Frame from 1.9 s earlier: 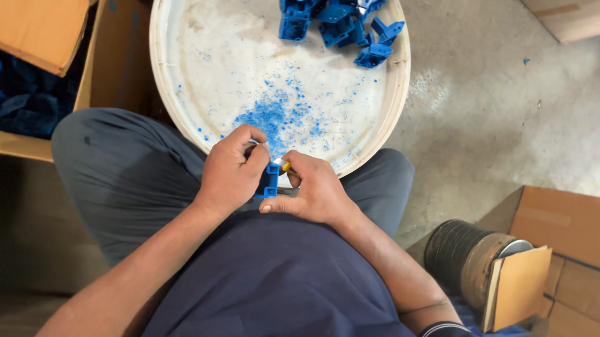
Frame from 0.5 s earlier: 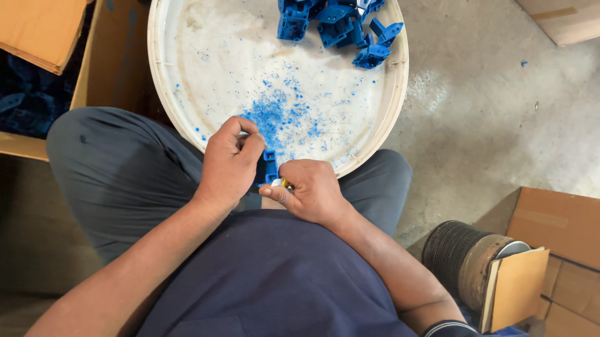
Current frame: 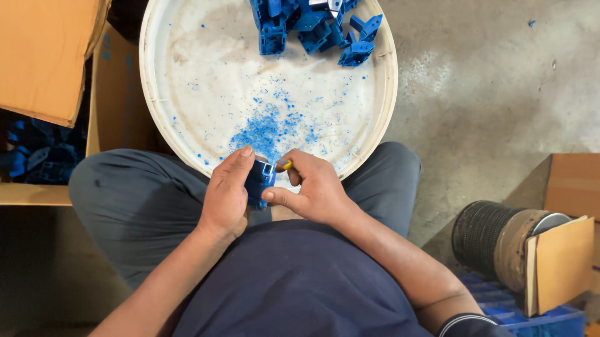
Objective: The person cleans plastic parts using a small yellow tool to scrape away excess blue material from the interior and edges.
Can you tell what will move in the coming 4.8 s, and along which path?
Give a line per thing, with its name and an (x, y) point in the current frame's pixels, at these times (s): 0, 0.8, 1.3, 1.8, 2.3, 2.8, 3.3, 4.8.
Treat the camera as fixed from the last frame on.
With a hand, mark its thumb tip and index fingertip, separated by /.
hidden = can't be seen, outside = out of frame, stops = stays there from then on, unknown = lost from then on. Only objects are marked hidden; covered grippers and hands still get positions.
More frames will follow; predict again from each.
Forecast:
small yellow scraping knife: (287, 166) (284, 172) (286, 175) (286, 174) (285, 176) (282, 188) (285, 174) (287, 180)
left hand: (245, 151)/(262, 162) (254, 154)/(264, 168) (258, 156)/(261, 173) (259, 157)/(262, 176) (262, 157)/(264, 178) (249, 152)/(252, 177) (253, 153)/(256, 175) (259, 176)/(259, 167)
right hand: (266, 199)/(282, 170) (262, 201)/(289, 181) (263, 201)/(288, 181) (263, 200)/(288, 180) (263, 201)/(289, 183) (266, 199)/(288, 198) (261, 193)/(288, 175) (265, 193)/(293, 189)

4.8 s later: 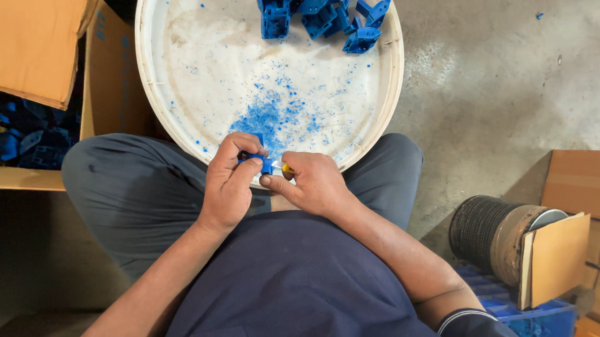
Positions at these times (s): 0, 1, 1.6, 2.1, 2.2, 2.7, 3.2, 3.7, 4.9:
blue plastic part: (260, 159) (259, 175) (261, 174) (261, 173) (261, 175) (261, 174) (259, 170) (260, 169) (254, 145)
small yellow scraping knife: (285, 168) (280, 162) (281, 165) (278, 176) (280, 170) (279, 175) (279, 171) (281, 170) (284, 154)
left hand: (256, 164)/(256, 155) (253, 145)/(257, 160) (258, 144)/(261, 161) (258, 142)/(261, 159) (256, 142)/(260, 159) (259, 140)/(259, 160) (256, 138)/(257, 158) (256, 136)/(257, 158) (226, 128)/(233, 129)
right hand: (262, 182)/(291, 178) (260, 211)/(281, 166) (258, 210)/(287, 171) (256, 207)/(281, 176) (256, 209)/(282, 173) (256, 209)/(285, 180) (255, 206)/(282, 173) (256, 206)/(283, 172) (261, 169)/(290, 165)

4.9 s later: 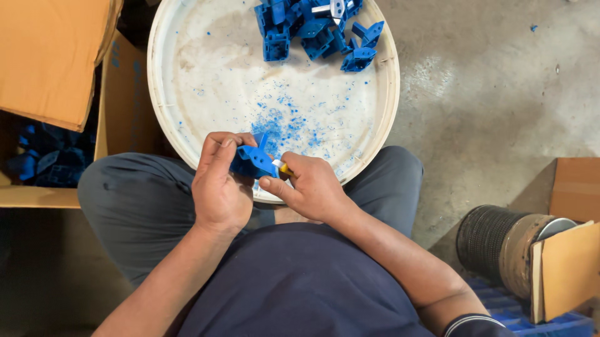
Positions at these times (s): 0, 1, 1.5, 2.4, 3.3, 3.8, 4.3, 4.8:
blue plastic part: (254, 160) (261, 179) (256, 174) (257, 169) (258, 171) (258, 171) (258, 174) (262, 178)
small yellow scraping knife: (283, 168) (282, 160) (271, 174) (286, 173) (284, 174) (289, 172) (291, 183) (304, 164)
left hand: (227, 145)/(234, 146) (248, 147)/(253, 158) (244, 143)/(245, 158) (247, 144)/(245, 154) (252, 143)/(250, 155) (257, 143)/(250, 161) (263, 147)/(255, 160) (267, 150)/(261, 161)
right hand: (261, 183)/(289, 179) (283, 155)/(290, 156) (275, 174)/(284, 174) (264, 195)/(284, 176) (264, 195)/(283, 176) (267, 196)/(283, 175) (276, 188)/(273, 176) (289, 170)/(288, 173)

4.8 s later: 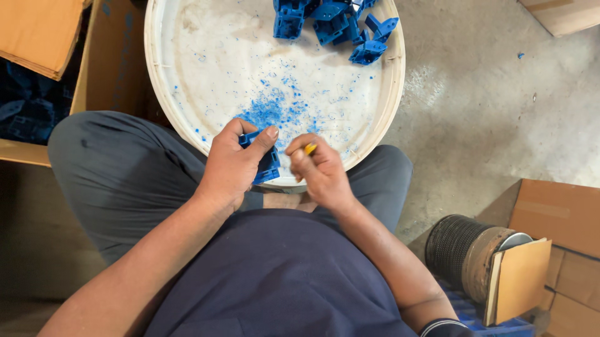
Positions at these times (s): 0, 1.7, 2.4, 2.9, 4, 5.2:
blue plastic part: (264, 159) (336, 179) (274, 89) (280, 108) (279, 109) (281, 137)
small yellow scraping knife: (308, 150) hidden (306, 113) hidden hidden (305, 127)
open cardboard box of blue parts: (54, 84) (54, 84) (54, 84) outside (34, 34) (115, 98)
left hand: (274, 131)/(265, 142) (342, 173)/(334, 171) (112, 66)/(96, 53) (54, 95)/(55, 88) (83, 147)/(81, 131) (281, 112)/(284, 113)

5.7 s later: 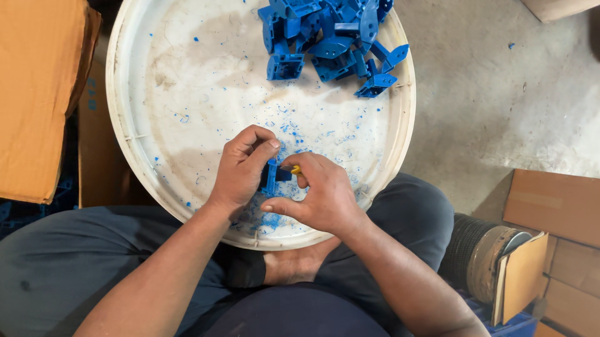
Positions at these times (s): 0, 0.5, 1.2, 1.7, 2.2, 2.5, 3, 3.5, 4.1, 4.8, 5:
blue plastic part: (272, 176) (274, 178) (273, 177) (274, 178) (276, 175) (277, 174) (276, 174) (276, 169) (262, 148) stops
small yellow scraping knife: (295, 169) (292, 175) (291, 174) (292, 175) (293, 182) (293, 179) (293, 184) (294, 187) (296, 132) (288, 146) (281, 150)
left hand: (275, 145)/(277, 147) (279, 149)/(278, 149) (278, 147)/(273, 149) (279, 148)/(274, 151) (278, 146)/(274, 146) (279, 144)/(274, 144) (278, 144)/(272, 145) (273, 141)/(269, 144) (250, 120)/(256, 136) (256, 122)/(258, 137) (257, 122)/(258, 137)
right hand: (263, 213)/(286, 169) (260, 211)/(291, 177) (259, 209)/(292, 177) (260, 209)/(292, 178) (263, 202)/(294, 184) (264, 200)/(295, 183) (264, 199)/(295, 189) (266, 194)/(299, 192) (269, 161)/(288, 142) (255, 183)/(289, 151) (250, 180)/(286, 155)

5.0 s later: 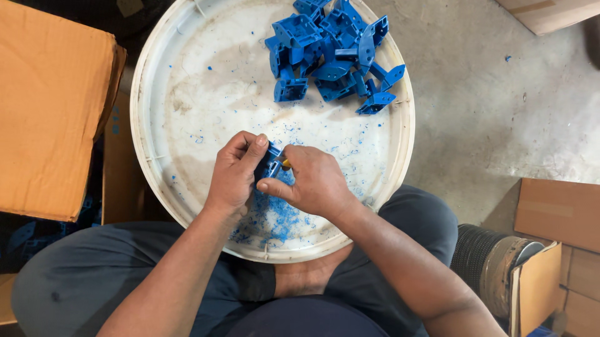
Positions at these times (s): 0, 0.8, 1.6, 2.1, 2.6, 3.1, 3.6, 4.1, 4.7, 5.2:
blue plastic part: (270, 162) (272, 163) (266, 148) (266, 149) (254, 157) (254, 165) (255, 166) (255, 168) (257, 163) (256, 162)
small yellow scraping knife: (286, 163) (286, 168) (293, 159) (293, 164) (289, 166) (264, 175) (264, 176) (264, 177) (270, 170) (283, 153)
left hand: (263, 138)/(264, 152) (267, 142)/(266, 156) (268, 159)/(267, 158) (270, 158)/(267, 158) (254, 138)/(256, 146) (249, 133)/(247, 156) (251, 134)/(247, 157) (253, 135)/(250, 158) (254, 135)/(250, 158) (254, 134)/(255, 147)
right hand: (258, 192)/(290, 168) (263, 185)/(291, 176) (268, 170)/(297, 169) (270, 167)/(297, 173) (272, 171)/(282, 173) (265, 175)/(264, 171) (265, 177)/(264, 170) (265, 177)/(265, 172) (265, 174)/(267, 160) (282, 159)/(276, 147)

